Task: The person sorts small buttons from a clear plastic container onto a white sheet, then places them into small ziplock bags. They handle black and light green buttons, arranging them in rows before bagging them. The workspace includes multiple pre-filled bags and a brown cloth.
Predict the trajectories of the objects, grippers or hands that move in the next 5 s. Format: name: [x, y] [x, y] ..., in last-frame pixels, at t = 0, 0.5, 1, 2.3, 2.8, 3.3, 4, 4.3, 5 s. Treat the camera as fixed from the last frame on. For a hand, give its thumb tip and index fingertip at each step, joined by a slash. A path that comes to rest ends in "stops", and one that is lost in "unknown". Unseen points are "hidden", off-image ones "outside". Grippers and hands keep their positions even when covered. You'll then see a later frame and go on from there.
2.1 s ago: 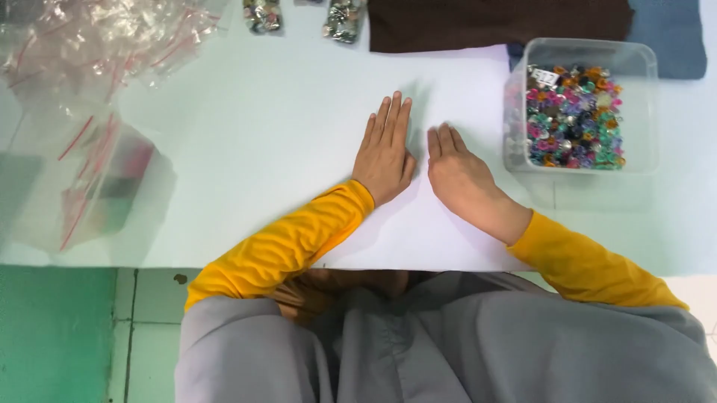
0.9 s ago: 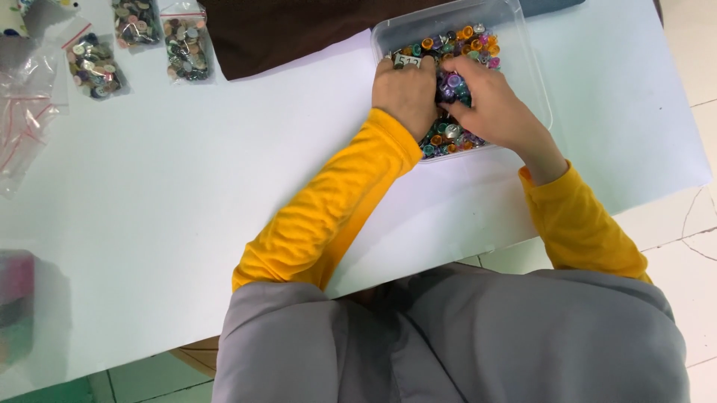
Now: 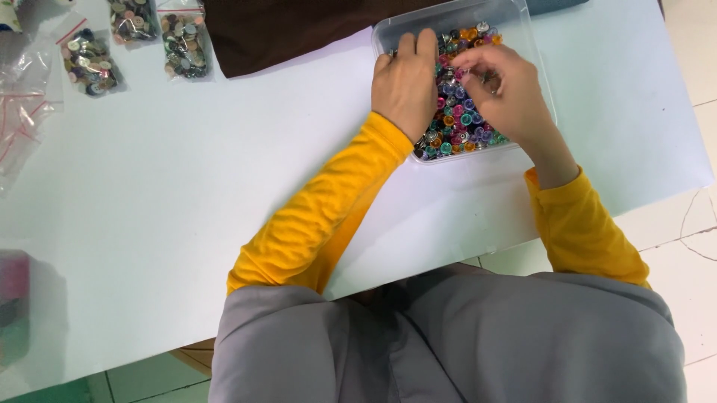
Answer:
round black button: hidden hidden hidden [446, 63] [335, 107] [244, 144] [262, 132] stops
round black button: hidden hidden hidden hidden [328, 155] [289, 117] [300, 117] stops
left hand: [416, 76]/[428, 54] [433, 98]/[434, 77] [428, 102]/[433, 85] [449, 70]/[455, 58] [294, 123]/[304, 110] [249, 149]/[241, 136] [268, 136]/[259, 122] [269, 139]/[258, 122] [414, 94]/[414, 71]
right hand: [466, 76]/[455, 64] [473, 66]/[466, 50] [450, 100]/[444, 95] [456, 77]/[463, 63] [332, 163]/[313, 152] [290, 127]/[282, 116] [303, 127]/[291, 118] [302, 129]/[289, 118] [450, 86]/[424, 43]

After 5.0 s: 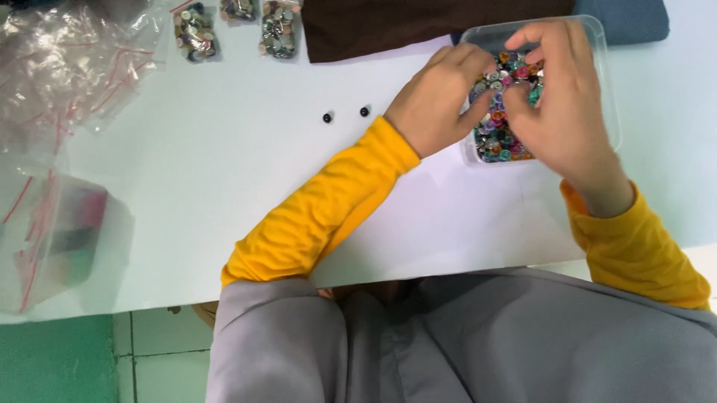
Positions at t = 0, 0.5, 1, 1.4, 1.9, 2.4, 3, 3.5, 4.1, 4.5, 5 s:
round black button: hidden hidden hidden hidden [496, 98] [503, 89] [357, 105] [244, 128] [255, 132] [250, 129] [248, 129]
round black button: hidden hidden hidden hidden hidden [516, 95] [394, 119] [293, 119] stops
left hand: [487, 95]/[493, 73] [482, 130]/[478, 117] [508, 113]/[518, 82] [501, 102]/[505, 96] [495, 106]/[501, 98] [501, 96]/[508, 87] [358, 110]/[361, 89] [250, 136]/[245, 124] [263, 141]/[261, 126] [256, 137]/[255, 124] [256, 139]/[253, 122]
right hand: [528, 90]/[513, 46] [497, 144]/[505, 121] [514, 100]/[509, 118] [513, 117]/[502, 113] [502, 129]/[498, 121] [518, 102]/[513, 90] [396, 126]/[388, 114] [293, 123]/[290, 121] [286, 125]/[282, 120] [289, 124]/[286, 117] [306, 123]/[299, 107]

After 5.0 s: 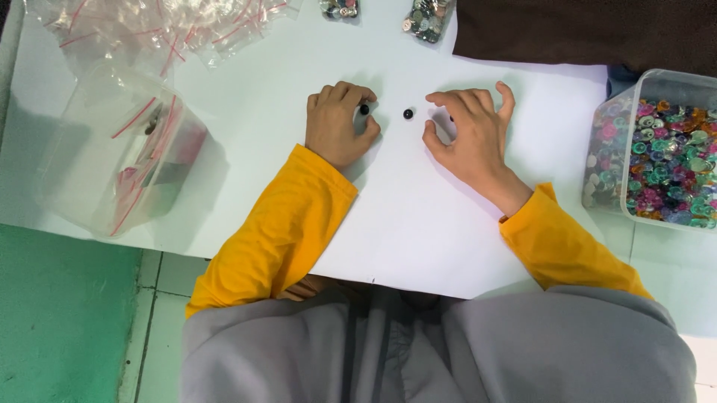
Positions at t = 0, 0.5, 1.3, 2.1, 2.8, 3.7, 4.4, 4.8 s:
round black button: hidden hidden hidden hidden [650, 178] [683, 159] [641, 172] [683, 153]
left hand: [369, 120]/[371, 102] [365, 115]/[368, 99] [578, 200]/[599, 178] [609, 151]/[640, 145] [609, 170]/[607, 166] [588, 157]/[626, 137] [599, 154]/[601, 158] [638, 159]/[646, 160]
right hand: [428, 119]/[428, 101] [452, 119]/[451, 111] [617, 185]/[611, 182] [658, 169]/[669, 150] [637, 190]/[653, 179] [699, 163]/[670, 153] [636, 176]/[630, 175] [677, 155]/[667, 156]

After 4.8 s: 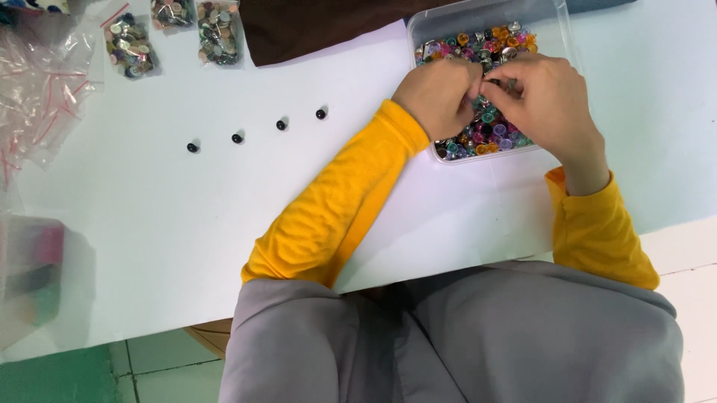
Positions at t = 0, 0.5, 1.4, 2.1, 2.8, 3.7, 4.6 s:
round black button: hidden hidden hidden [280, 153] [295, 134] [301, 144] [293, 145]
round black button: [494, 82] hidden hidden [328, 133] [335, 130] stops
left hand: [462, 102]/[467, 100] [467, 123]/[469, 119] [460, 81]/[457, 80] [284, 159]/[280, 149] [301, 135]/[291, 118] [309, 138]/[302, 119] [357, 138]/[354, 117]
right hand: [488, 85]/[483, 89] [502, 136]/[484, 139] [465, 73]/[475, 69] [327, 137]/[323, 131] [321, 130]/[319, 109] [323, 130]/[315, 121] [395, 141]/[391, 127]

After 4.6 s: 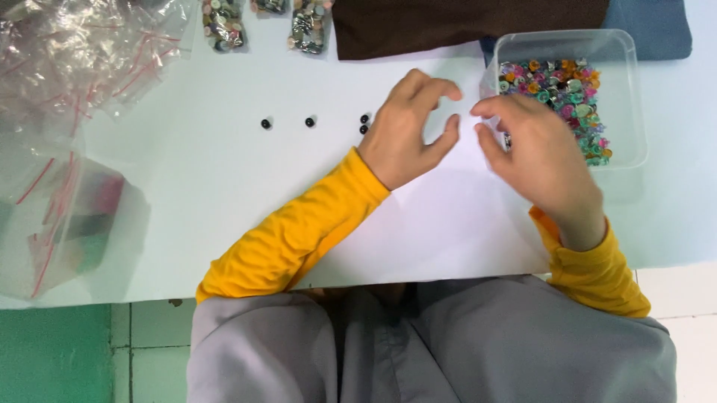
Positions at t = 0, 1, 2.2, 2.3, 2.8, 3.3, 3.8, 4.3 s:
round black button: [266, 123] [266, 123] [266, 123] [266, 123] [266, 123] [276, 117] stops
round black button: hidden hidden [341, 97] [310, 110] [259, 130] [273, 125] stops
round black button: hidden hidden [398, 144] [377, 142] [317, 125] [327, 118] stops
left hand: [453, 118]/[457, 97] [532, 96]/[535, 102] [338, 105]/[345, 91] [308, 117]/[315, 100] [267, 131]/[254, 108] [283, 125]/[279, 109] [286, 126]/[287, 111] [291, 125]/[279, 105]
right hand: [479, 129]/[476, 116] [565, 118]/[553, 117] [396, 151]/[400, 144] [379, 148]/[373, 139] [307, 127]/[303, 111] [312, 117]/[314, 110] stops

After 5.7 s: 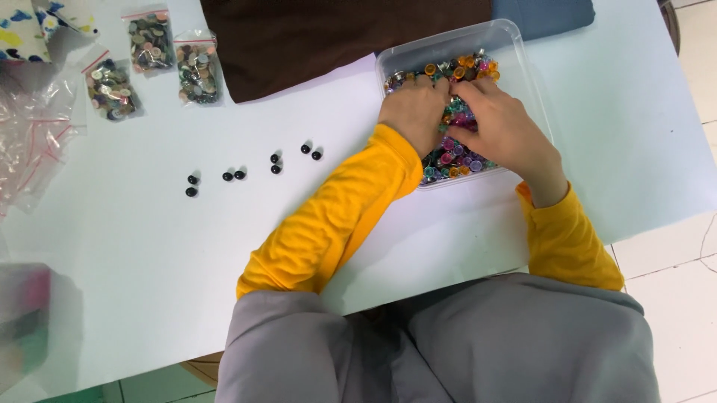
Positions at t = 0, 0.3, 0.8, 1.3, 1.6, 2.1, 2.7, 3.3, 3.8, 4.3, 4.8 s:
round black button: hidden hidden hidden hidden hidden hidden [172, 167] [151, 193] [140, 207] stops
round black button: hidden hidden hidden [458, 80] [463, 75] [454, 65] [183, 171] [148, 196] [144, 200] stops
left hand: [429, 86]/[435, 98] [442, 97]/[447, 79] [415, 81]/[439, 59] [420, 95]/[432, 65] [445, 116]/[448, 96] [441, 85]/[451, 77] [171, 165]/[183, 159] [162, 198]/[166, 192] [122, 201]/[114, 190] [79, 206]/[57, 175] [70, 213]/[76, 193]
right hand: [448, 131]/[449, 93] [464, 113]/[454, 96] [477, 66]/[448, 61] [459, 88]/[447, 81] [465, 82]/[453, 77] [461, 70]/[444, 62] [207, 169]/[183, 162] [163, 194]/[156, 194] [161, 186]/[139, 181] [87, 188]/[44, 181] [71, 176]/[78, 184]

